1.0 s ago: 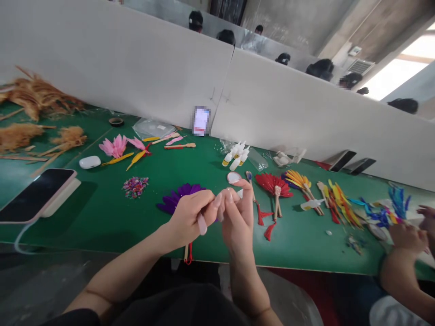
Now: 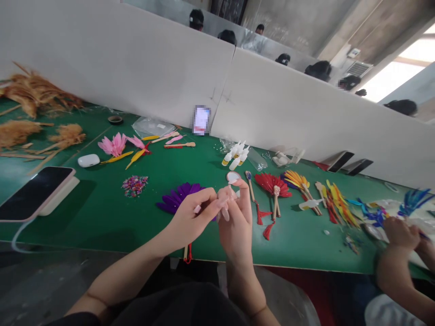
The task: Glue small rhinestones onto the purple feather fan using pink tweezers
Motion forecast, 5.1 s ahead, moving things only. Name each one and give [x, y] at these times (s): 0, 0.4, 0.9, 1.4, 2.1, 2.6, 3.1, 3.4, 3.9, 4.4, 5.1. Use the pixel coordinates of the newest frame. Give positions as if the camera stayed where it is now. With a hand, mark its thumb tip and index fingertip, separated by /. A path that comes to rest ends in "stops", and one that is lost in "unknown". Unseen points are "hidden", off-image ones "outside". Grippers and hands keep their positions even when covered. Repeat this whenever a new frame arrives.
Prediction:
pink tweezers: [198, 209] [196, 212] [195, 212] [198, 221] [206, 219] [159, 187] [134, 179] [131, 176] [143, 175] [232, 247] [212, 179]
left hand: [229, 198]/[214, 219] [226, 197]/[218, 221] [226, 197]/[219, 220] [221, 196]/[220, 219] [225, 196]/[216, 215] [180, 171]/[175, 191] [141, 179]/[134, 183] [138, 177]/[132, 180] [164, 171]/[166, 183] [239, 244]/[234, 244] [224, 172]/[223, 182]
right hand: [226, 191]/[231, 187] [222, 193]/[229, 188] [224, 193]/[228, 187] [221, 192]/[225, 188] [222, 189]/[229, 185] [219, 189]/[221, 186] [229, 178]/[230, 199] [226, 181]/[229, 196] [231, 175]/[228, 187] [241, 196]/[237, 197] [248, 203]/[254, 198]

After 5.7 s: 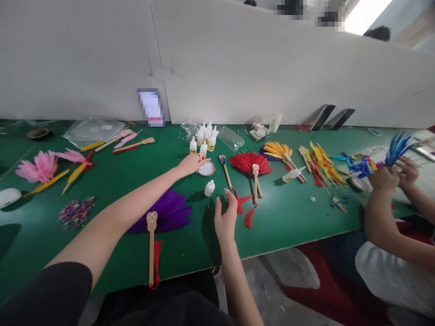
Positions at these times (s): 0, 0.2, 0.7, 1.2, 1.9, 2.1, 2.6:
pink tweezers: [197, 159] [199, 160] [199, 160] [191, 155] [170, 166] [166, 166] [92, 183]
left hand: [211, 163]/[209, 159] [211, 164]/[209, 160] [211, 165]/[210, 161] [203, 153]/[202, 153] [182, 153]/[186, 162] [172, 150]/[178, 159] [104, 153]/[122, 166]
right hand: [218, 199]/[225, 190] [219, 199]/[225, 190] [220, 198]/[225, 190] [221, 199]/[226, 193] [183, 175]/[181, 176] [180, 175]/[185, 176] [195, 167]/[199, 162]

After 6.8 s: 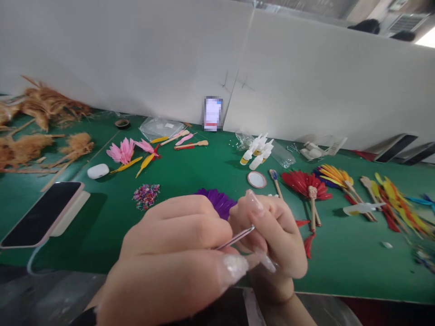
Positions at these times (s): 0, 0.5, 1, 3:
pink tweezers: [223, 245] hidden hidden [185, 263]
right hand: [247, 195]/[255, 251] [250, 194]/[261, 253] [250, 199]/[259, 250] [261, 201]/[256, 244]

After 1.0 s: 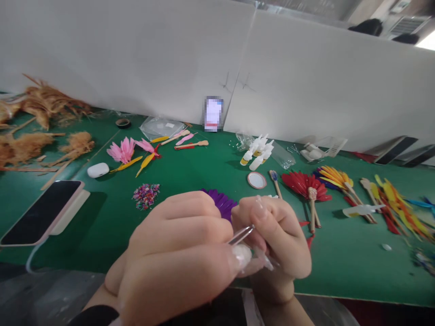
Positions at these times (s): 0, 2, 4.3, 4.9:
pink tweezers: hidden [185, 263] [183, 285] [236, 248]
right hand: [251, 200]/[259, 250] [262, 201]/[256, 245] [259, 211]/[259, 257] [256, 206]/[255, 249]

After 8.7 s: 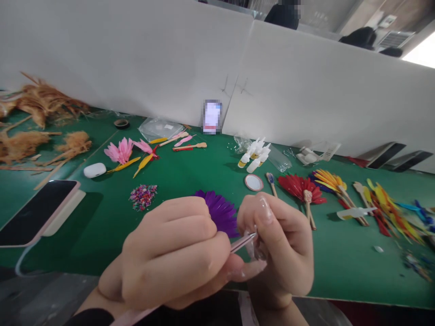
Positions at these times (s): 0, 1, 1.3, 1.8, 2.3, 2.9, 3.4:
left hand: [239, 261]/[219, 254] [274, 269]/[249, 244] [251, 268]/[227, 251] [242, 263]/[225, 249] [291, 260]/[273, 234] [236, 253]/[214, 249] [306, 285]/[268, 251]
right hand: [253, 203]/[252, 245] [259, 199]/[248, 242] [258, 194]/[249, 241] [260, 203]/[254, 244] [258, 199]/[251, 243] [256, 207]/[251, 245] [251, 206]/[251, 246]

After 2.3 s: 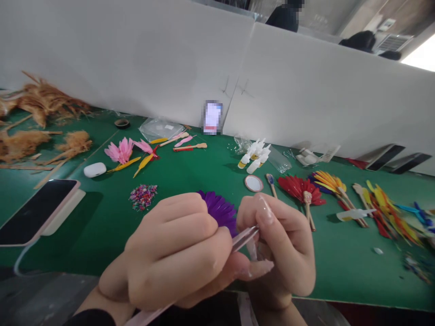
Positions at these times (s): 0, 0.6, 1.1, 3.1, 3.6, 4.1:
pink tweezers: [235, 243] [235, 243] [235, 242] [234, 242] [235, 245] [176, 263]
left hand: [291, 261]/[273, 234] [236, 253]/[215, 249] [306, 285]/[268, 251] [237, 260]/[216, 254] [237, 260]/[217, 257] [273, 267]/[237, 248]
right hand: [259, 200]/[251, 243] [256, 207]/[252, 246] [252, 207]/[251, 246] unknown

